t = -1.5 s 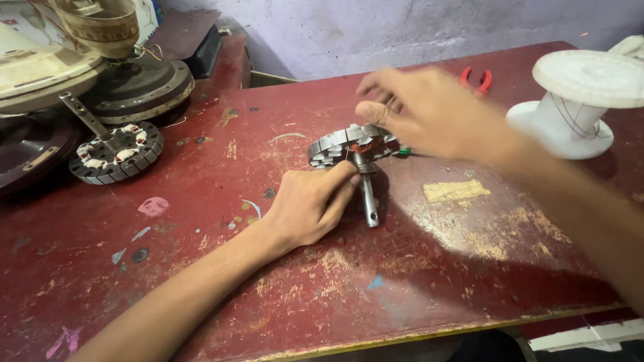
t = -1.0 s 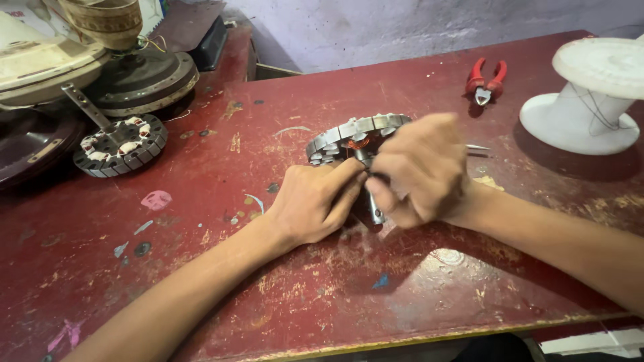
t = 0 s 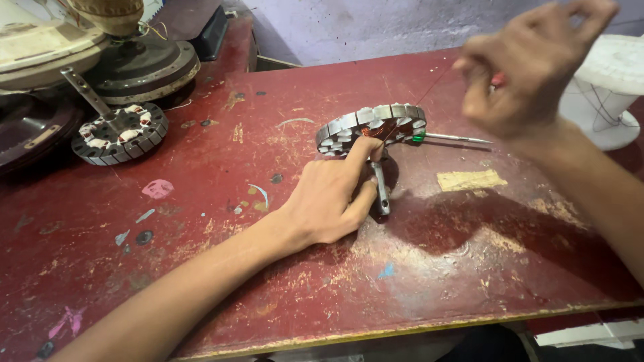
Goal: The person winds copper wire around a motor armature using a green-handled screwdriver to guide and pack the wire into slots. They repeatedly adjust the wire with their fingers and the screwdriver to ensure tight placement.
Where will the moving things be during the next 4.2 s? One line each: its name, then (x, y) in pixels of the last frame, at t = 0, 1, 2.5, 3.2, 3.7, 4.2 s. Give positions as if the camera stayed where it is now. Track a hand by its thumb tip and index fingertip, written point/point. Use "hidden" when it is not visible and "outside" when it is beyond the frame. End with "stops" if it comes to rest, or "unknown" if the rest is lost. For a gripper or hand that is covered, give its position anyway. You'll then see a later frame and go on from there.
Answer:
thin copper wire: (423, 96) (408, 112) (395, 126) hidden hidden hidden
left hand: (369, 183)/(374, 154) (376, 187)/(374, 176) (371, 182)/(384, 120) (362, 180)/(380, 128) (372, 177)/(379, 141) (373, 182)/(378, 154)
right hand: (477, 58)/(473, 63) (448, 87)/(439, 96) (401, 138)/(397, 138) (502, 55)/(503, 60) (568, 44)/(564, 47) (398, 170)/(391, 162)

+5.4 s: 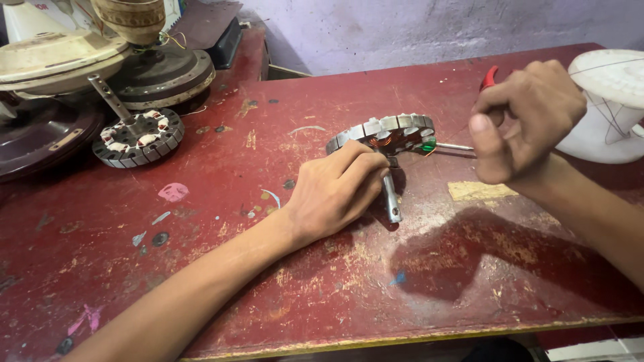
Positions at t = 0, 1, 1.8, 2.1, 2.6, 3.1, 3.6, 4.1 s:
thin copper wire: (433, 150) (439, 125) (402, 112) (398, 113) (398, 117) (396, 109) (387, 121) (375, 144)
left hand: (383, 177)/(382, 164) (378, 181)/(382, 160) (374, 179)/(392, 156) (373, 174)/(391, 148) (372, 175)/(387, 150) (381, 164)/(366, 103) (380, 173)/(392, 106) (361, 170)/(368, 113)
right hand: (482, 110)/(488, 115) (505, 90)/(508, 99) (459, 87)/(464, 101) (451, 93)/(456, 99) (406, 140)/(414, 148) (390, 160)/(395, 156) (388, 157)/(397, 151) (389, 159)/(388, 152)

